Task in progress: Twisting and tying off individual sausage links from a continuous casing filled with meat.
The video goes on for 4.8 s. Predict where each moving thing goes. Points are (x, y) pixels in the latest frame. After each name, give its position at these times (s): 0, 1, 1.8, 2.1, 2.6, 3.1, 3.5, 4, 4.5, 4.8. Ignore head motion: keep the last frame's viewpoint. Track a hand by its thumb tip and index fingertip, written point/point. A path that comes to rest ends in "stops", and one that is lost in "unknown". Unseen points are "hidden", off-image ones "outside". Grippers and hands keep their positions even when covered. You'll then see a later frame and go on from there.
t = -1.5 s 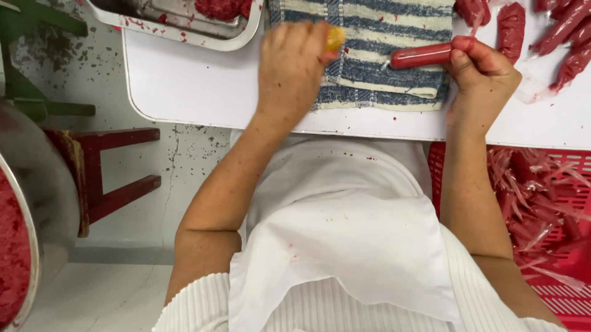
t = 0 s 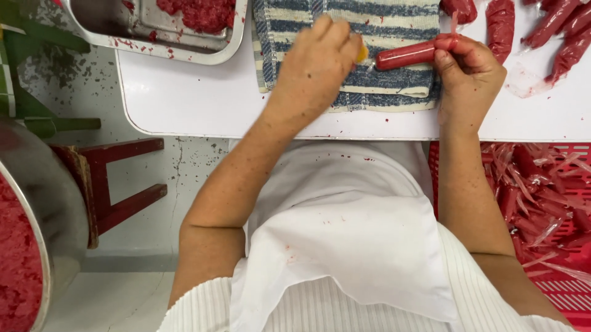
yellow wrapped pricking tool: (360, 52) (307, 37) stops
red sausage in clear casing: (407, 56) (367, 92) hidden hidden (333, 85) (345, 163) (341, 58) (362, 100) (363, 90) (372, 94)
left hand: (352, 53)/(355, 41) (377, 107)/(363, 78) (377, 75)/(379, 88) (416, 66)/(441, 66) (298, 106)/(340, 128) (314, 135)/(318, 131) (358, 94)/(365, 110) (360, 112)/(359, 101) (374, 121)/(361, 105) (364, 100)/(367, 78)
right hand: (438, 51)/(444, 40) (376, 97)/(366, 90) (382, 98)/(376, 50) (377, 85)/(370, 66) (322, 129)/(321, 119) (363, 150)/(354, 151) (362, 71)/(360, 75) (380, 95)/(363, 109) (370, 93)/(371, 82) (354, 96)/(389, 69)

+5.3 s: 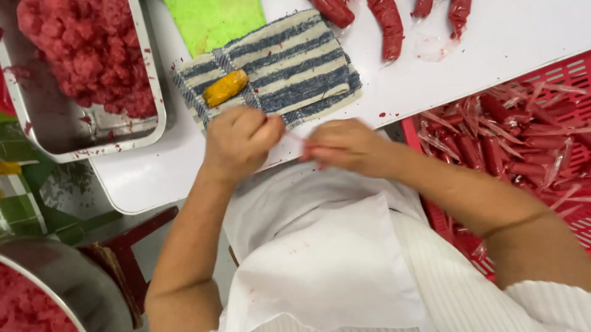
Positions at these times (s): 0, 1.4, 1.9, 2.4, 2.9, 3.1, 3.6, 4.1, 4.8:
red sausage in clear casing: (389, 25) (309, 119) (283, 146) (268, 144) (230, 225) (244, 176) (318, 81) (315, 91) (316, 178)
left hand: (279, 122)/(282, 127) (284, 144)/(286, 139) (272, 158)/(254, 168) (233, 176)/(223, 188) (170, 258)/(186, 246) (188, 197)/(204, 205) (215, 143)/(224, 128) (237, 128)/(256, 121) (274, 172)/(267, 186)
right hand: (315, 162)/(312, 166) (299, 124)/(265, 111) (263, 127)/(271, 137) (210, 153)/(222, 148) outside (142, 103)/(97, 96) (270, 114)/(257, 96) (294, 104)/(299, 117) (301, 187)/(297, 194)

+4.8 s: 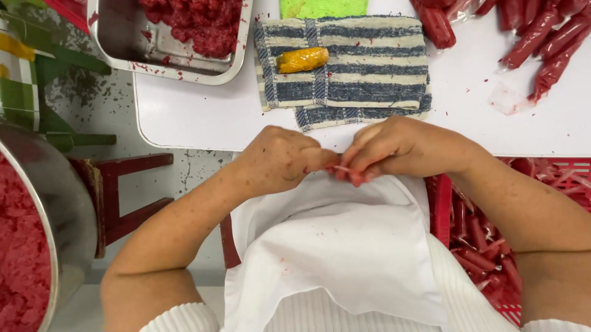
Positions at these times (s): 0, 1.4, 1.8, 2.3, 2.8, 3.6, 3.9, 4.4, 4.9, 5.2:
red sausage in clear casing: (352, 174) (356, 115) (355, 109) (383, 142) hidden hidden hidden hidden hidden hidden
red sausage in clear casing: hidden hidden hidden hidden hidden (337, 112) (325, 126) (316, 128) (253, 154) (224, 181)
left hand: (329, 153)/(315, 164) (372, 148)/(356, 109) (363, 130)/(354, 94) (390, 121)/(401, 126) outside (340, 120)/(321, 132) (331, 128)/(310, 141) (339, 152)/(330, 129) (243, 158)/(280, 142) (229, 182)/(226, 192)
right hand: (356, 176)/(348, 181) (373, 113)/(355, 118) (353, 98)/(363, 86) (391, 146)/(373, 141) (443, 200)/(428, 179) (417, 69)/(416, 39) (338, 109)/(354, 109) (342, 111)/(337, 122) (281, 108)/(294, 116) (330, 90)/(318, 83)

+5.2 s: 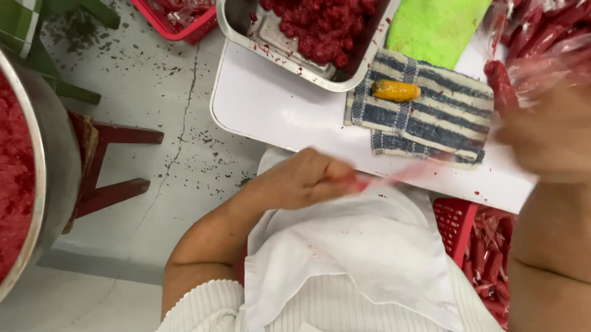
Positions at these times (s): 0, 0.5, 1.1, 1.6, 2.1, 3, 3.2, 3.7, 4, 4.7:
red sausage in clear casing: (346, 184) (346, 155) (445, 135) (459, 153) (427, 139) (438, 120) (431, 142) (426, 147) (441, 133) (437, 143)
left hand: (356, 186)/(340, 195) (367, 126)/(371, 149) (485, 132)/(493, 131) (500, 157)/(515, 157) (396, 174)/(395, 185) (446, 148)/(440, 161) (440, 152)/(431, 165) (441, 169)/(429, 148) (448, 171)/(439, 146) (469, 140)/(462, 146)
right hand: (460, 127)/(459, 119) (395, 112)/(371, 89) (446, 135)/(438, 142) (458, 155)/(446, 164) (401, 175)/(395, 163) (454, 141)/(454, 144) (452, 147)/(442, 156) (448, 147)/(435, 151) (456, 144)/(454, 134) (462, 139)/(451, 122)

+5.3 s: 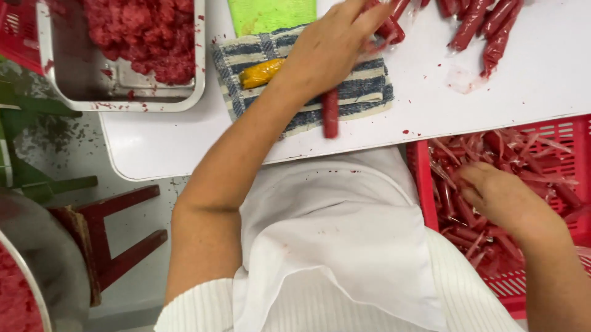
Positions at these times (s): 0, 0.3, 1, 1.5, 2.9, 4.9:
red sausage in clear casing: (331, 111) (322, 104) (449, 148) hidden hidden hidden
red sausage in clear casing: (389, 27) (389, 27) (377, 65) (367, 98) (301, 129) (192, 200)
right hand: (453, 186)/(451, 183) (408, 139)/(400, 131) (449, 176)/(444, 157) (395, 68)/(369, 38) (321, 120)/(302, 99) (173, 13)/(147, 25)

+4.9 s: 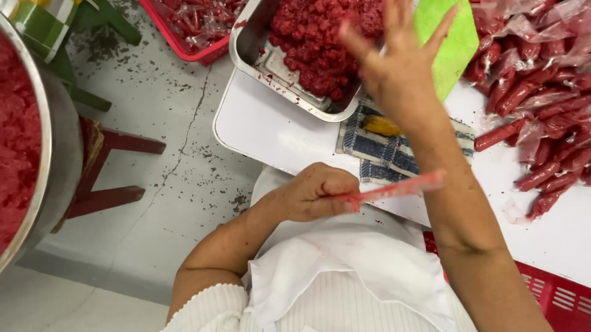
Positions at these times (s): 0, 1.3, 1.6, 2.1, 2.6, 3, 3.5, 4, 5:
yellow wrapped pricking tool: (381, 125) (381, 125) (381, 125) (394, 127) (428, 176) (420, 128) (410, 135) stops
red sausage in clear casing: (344, 199) (441, 191) (448, 187) (462, 174) (459, 174) (445, 192) (425, 216) (426, 164) (449, 166)
left hand: (354, 206)/(339, 209) (495, 160)/(483, 125) (494, 181)/(491, 183) (384, 137)/(392, 121) (411, 175)/(420, 172) (420, 161)/(419, 143) (391, 220)/(397, 227) (439, 192)/(436, 201) (435, 198)/(426, 177)
right hand: (372, 56)/(357, 54) (460, 193)/(458, 197) (448, 184)/(439, 192) (492, 170)/(494, 177) (493, 169)/(492, 176) (470, 167)/(446, 161) (432, 240)/(419, 237) (456, 181)/(457, 180) (443, 184)/(434, 181)

